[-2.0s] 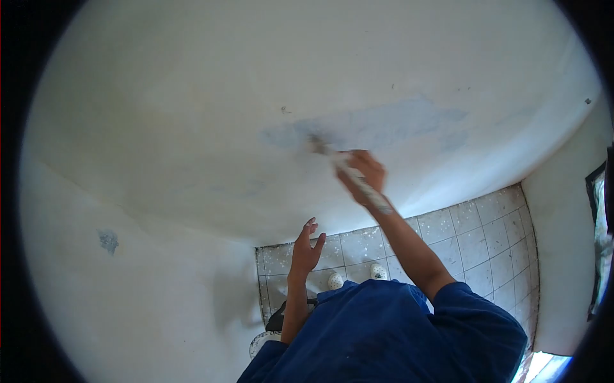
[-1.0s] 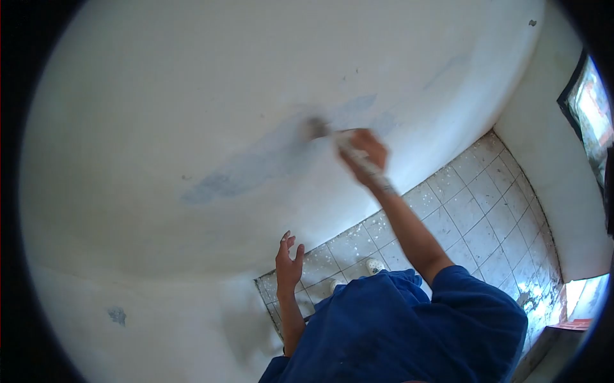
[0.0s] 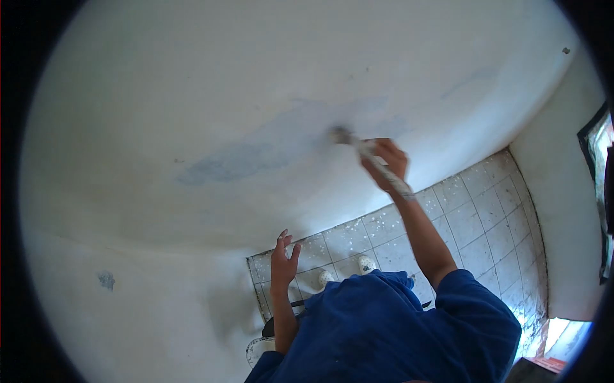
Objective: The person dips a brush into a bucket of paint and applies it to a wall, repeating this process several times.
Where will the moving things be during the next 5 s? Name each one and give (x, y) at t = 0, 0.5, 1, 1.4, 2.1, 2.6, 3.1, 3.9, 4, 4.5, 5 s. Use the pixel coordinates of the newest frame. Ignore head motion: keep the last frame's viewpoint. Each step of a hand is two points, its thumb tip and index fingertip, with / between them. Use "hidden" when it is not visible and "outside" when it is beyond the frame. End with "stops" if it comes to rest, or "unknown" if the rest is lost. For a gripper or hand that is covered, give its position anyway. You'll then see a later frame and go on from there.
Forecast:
white paintbrush: (371, 160) (393, 156) (329, 191) (313, 194) (228, 205) (224, 198) (214, 208) (308, 191) (375, 166) (326, 183) (256, 212)
left hand: (298, 245)/(286, 232) (300, 240)/(287, 227) (287, 248)/(278, 236) (272, 257)/(263, 247) (265, 260)/(259, 248) (264, 263)/(258, 250) (271, 258)/(266, 245) (291, 249)/(285, 235) (287, 251)/(280, 237) (286, 252)/(279, 238) (281, 254)/(274, 240)
right hand: (363, 158)/(367, 150) (377, 153)/(383, 146) (320, 188)/(322, 179) (302, 194)/(305, 187) (226, 205)/(227, 196) (223, 198)/(222, 188) (216, 209)/(217, 197) (305, 187)/(309, 176) (363, 162)/(368, 155) (320, 174)/(326, 168) (261, 195)/(271, 189)

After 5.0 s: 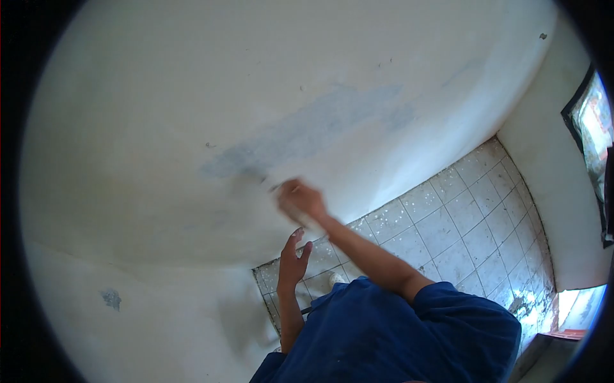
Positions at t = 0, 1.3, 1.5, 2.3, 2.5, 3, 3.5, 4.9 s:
white paintbrush: (286, 201) (387, 143) (327, 162) (267, 191) (376, 151) (353, 162) (334, 162) (254, 229)
right hand: (291, 182)/(298, 178) (364, 138)/(365, 140) (317, 157)/(323, 152) (264, 182)/(268, 178) (352, 143)/(355, 143) (322, 152)/(324, 152) (317, 160)/(325, 155) (260, 211)/(265, 203)

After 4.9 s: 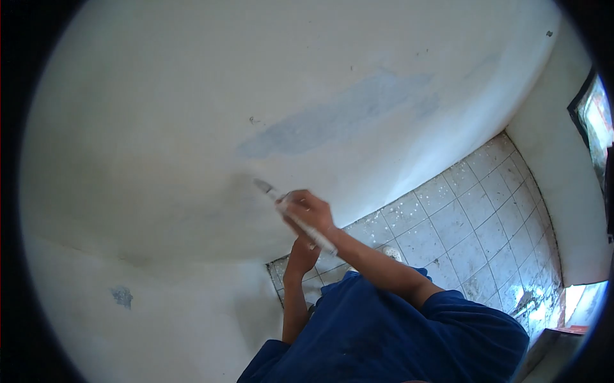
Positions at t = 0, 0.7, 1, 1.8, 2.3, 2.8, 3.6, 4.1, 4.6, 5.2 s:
white paintbrush: (293, 214) (340, 150) (330, 168) (449, 113) (430, 141) (426, 155) (321, 326) (321, 358) stops
left hand: (322, 240)/(314, 228) (313, 244)/(303, 231) (327, 240)/(318, 227) (354, 230)/(342, 217) (371, 223)/(358, 210) (374, 241)/(362, 230) (338, 363)/(328, 365) (346, 375)/(338, 380) (347, 375)/(339, 379) (351, 371)/(342, 373)
right hand: (301, 195)/(303, 187) (327, 142)/(334, 139) (322, 156)/(328, 154) (440, 104)/(444, 106) (426, 129)/(426, 129) (426, 144)/(426, 143) (322, 333)/(314, 327) (327, 361)/(321, 360) (327, 360)/(321, 358) (322, 359)/(320, 354)

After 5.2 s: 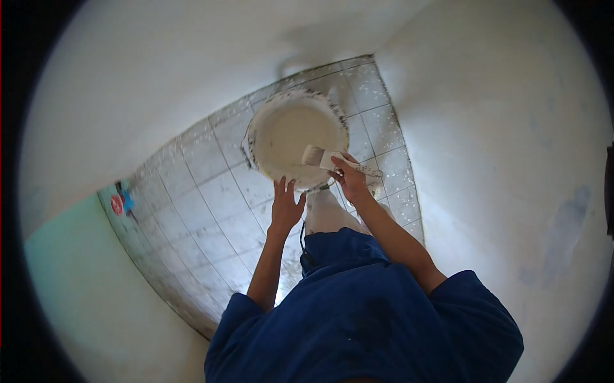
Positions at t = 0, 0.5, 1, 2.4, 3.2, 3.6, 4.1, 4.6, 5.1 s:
white paintbrush: (339, 163) (457, 183) (499, 306) (503, 286) (509, 302) (519, 276) (522, 269) (528, 274) (513, 259)
left hand: (303, 195)/(291, 180) (366, 177)/(361, 157) (471, 234)/(473, 219) (493, 268)/(496, 259) (491, 265)/(495, 255) stops
right hand: (335, 159)/(336, 153) (464, 185)/(460, 173) (503, 301)/(503, 301) (507, 283)/(508, 284) (512, 298)/(513, 300) (520, 275)/(523, 277) (525, 274)/(524, 270) (528, 274)/(531, 275) (516, 267)/(513, 264)

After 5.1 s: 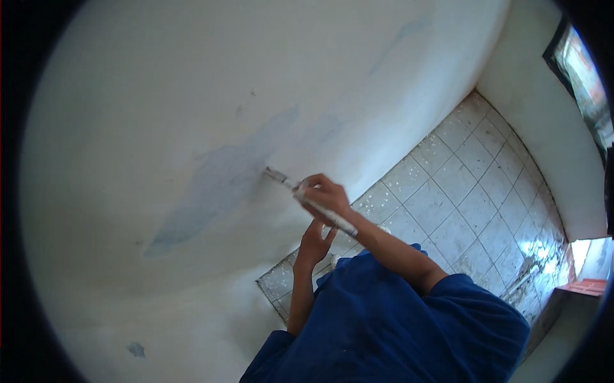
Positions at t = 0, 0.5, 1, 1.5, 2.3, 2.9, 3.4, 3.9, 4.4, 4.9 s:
white paintbrush: (308, 199) (314, 207) (321, 201) (319, 191) (391, 158) (375, 199) (288, 354) (297, 372) (307, 365) (288, 375)
left hand: (335, 229)/(326, 218) (339, 234)/(331, 222) (344, 233)/(334, 221) (345, 230)/(336, 218) (370, 199)/(358, 188) (322, 287)/(310, 280) (321, 382)/outside (331, 375)/(327, 381) (334, 372)/(331, 377) (336, 370)/(329, 373)
right hand: (315, 177)/(320, 170) (316, 190)/(315, 187) (322, 182)/(321, 175) (319, 169)/(323, 167) (381, 159)/(382, 151) (367, 198)/(364, 183) (286, 361)/(281, 350) (303, 375)/(299, 373) (313, 368)/(309, 366) (286, 375)/(286, 373)

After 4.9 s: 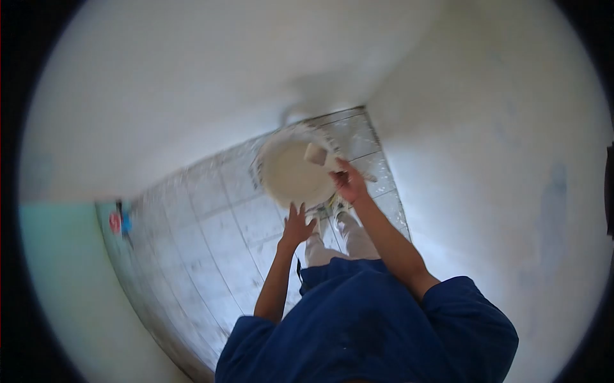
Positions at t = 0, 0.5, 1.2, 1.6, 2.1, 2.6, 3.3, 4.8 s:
white paintbrush: (336, 164) (494, 281) (509, 342) (512, 340) (513, 345) (511, 353) (515, 336) (511, 322)
left hand: (316, 221)/(302, 203) (391, 233)/(390, 212) (483, 315)/(487, 302) unknown
right hand: (340, 162)/(338, 160) (497, 285)/(498, 277) (513, 337)/(515, 340) (516, 335)/(517, 337) (516, 340)/(518, 342) (516, 346)/(516, 348) (519, 335)/(520, 337) (515, 324)/(516, 322)

